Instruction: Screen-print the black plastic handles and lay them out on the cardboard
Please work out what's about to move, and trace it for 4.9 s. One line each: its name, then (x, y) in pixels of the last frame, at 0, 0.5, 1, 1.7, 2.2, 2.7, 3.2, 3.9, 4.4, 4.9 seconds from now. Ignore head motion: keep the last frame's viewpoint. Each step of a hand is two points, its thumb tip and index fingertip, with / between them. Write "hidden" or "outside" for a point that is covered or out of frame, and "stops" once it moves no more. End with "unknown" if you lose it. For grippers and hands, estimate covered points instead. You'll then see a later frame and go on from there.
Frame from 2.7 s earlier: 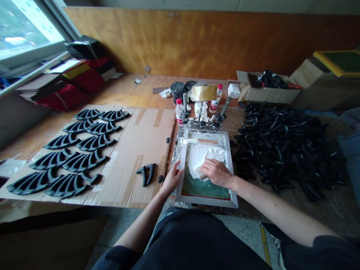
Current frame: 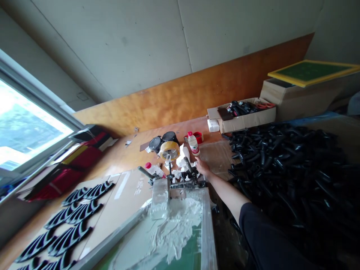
white wiping tissue: hidden (197, 157) (228, 196) outside outside outside outside outside (152, 257) outside
right hand: (197, 164)/(195, 159) (202, 160)/(201, 160) (231, 199)/(236, 180) (191, 264)/(195, 251) outside outside outside outside (155, 263)/(154, 264) outside

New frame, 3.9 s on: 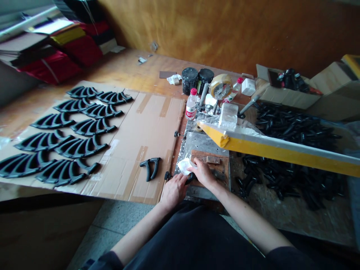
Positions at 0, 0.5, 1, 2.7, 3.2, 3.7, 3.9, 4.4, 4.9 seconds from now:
white wiping tissue: (186, 166) (199, 156) (194, 170) hidden hidden hidden hidden hidden hidden
right hand: (191, 170)/(194, 170) (201, 160)/(201, 160) (193, 174)/(195, 173) (252, 125)/(252, 120) (252, 153)/(252, 150) (287, 166)/(285, 163) (289, 178)/(287, 171) (279, 175)/(278, 170) (239, 186)/(238, 186)

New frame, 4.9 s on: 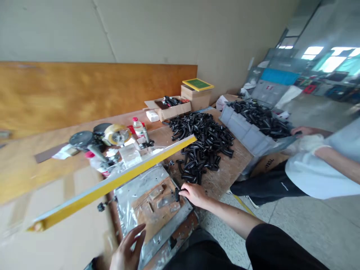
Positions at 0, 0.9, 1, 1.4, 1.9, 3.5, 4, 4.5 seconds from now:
hinged screen-printing frame: (129, 174) (148, 160) (147, 160) (162, 195) (162, 196) (142, 167) stops
clear squeegee block: (130, 155) (130, 155) (130, 155) (130, 155) (146, 189) (131, 155) stops
black plastic handle: (179, 194) (158, 198) (160, 197) stops
left hand: (145, 233)/(146, 226) (77, 206)/(88, 193) (80, 196)/(93, 184) (130, 227)/(127, 219) (137, 225)/(132, 219) unknown
right hand: (180, 193)/(181, 192) (155, 229)/(143, 216) (160, 231)/(152, 227) (169, 161)/(166, 157) (147, 191)/(148, 189) (243, 165)/(244, 166) (213, 178)/(211, 179) (173, 188)/(172, 188)

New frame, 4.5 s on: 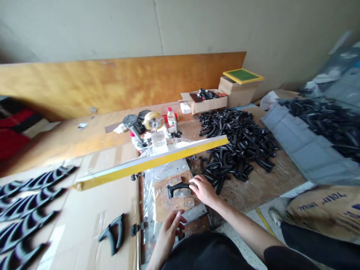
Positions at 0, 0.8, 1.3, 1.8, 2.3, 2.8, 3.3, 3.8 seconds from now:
hinged screen-printing frame: (157, 159) (157, 159) (157, 159) (157, 159) (178, 150) (182, 187) stops
clear squeegee block: (159, 143) (159, 143) (159, 143) (159, 143) (159, 143) (165, 166) (172, 200) (164, 181)
black plastic handle: (179, 187) (152, 211) (127, 226) (100, 242) (93, 250) stops
left hand: (182, 211)/(185, 212) (156, 208)/(162, 209) unknown
right hand: (191, 186)/(190, 184) (166, 210)/(169, 208) (206, 176)/(201, 171) (178, 189)/(171, 190) (172, 211)/(166, 205) (171, 168)/(167, 157) (179, 193)/(178, 197) (166, 187)/(162, 182)

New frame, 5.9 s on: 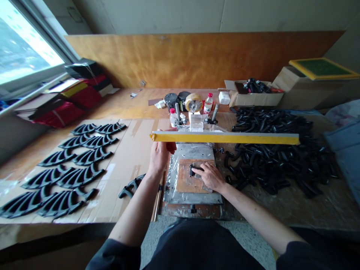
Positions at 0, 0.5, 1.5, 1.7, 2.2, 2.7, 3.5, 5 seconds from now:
hinged screen-printing frame: (217, 137) (205, 174) (205, 172) (204, 173) (221, 137) stops
clear squeegee block: (196, 123) (196, 123) (196, 179) (196, 160) (199, 123) stops
black plastic handle: (150, 182) (150, 182) (150, 182) (150, 182) (150, 182) (150, 182) (150, 180) (149, 123)
black plastic handle: (142, 184) (142, 184) (142, 184) (142, 184) (142, 184) (142, 184) (143, 183) (143, 121)
black plastic handle: (134, 186) (134, 186) (134, 186) (134, 186) (134, 186) (134, 186) (136, 185) (138, 120)
black plastic handle: (127, 193) (127, 193) (127, 193) (127, 193) (127, 193) (127, 193) (128, 190) (130, 118)
black plastic handle: (197, 170) hidden hidden hidden (199, 170) (160, 188) (120, 199) (132, 124)
left hand: (163, 132)/(175, 134) (174, 174)/(175, 167) (178, 178)/(177, 172) (178, 177)/(176, 170) (163, 136)/(172, 133) (165, 183)/(170, 185) (144, 193)/(135, 190) (144, 128)/(142, 124)
right hand: (202, 173)/(193, 169) (229, 155)/(229, 152) (203, 178)/(198, 179) (195, 166)/(191, 160) (215, 158)/(217, 159) (203, 169)/(202, 171) (206, 172)/(198, 169) unknown

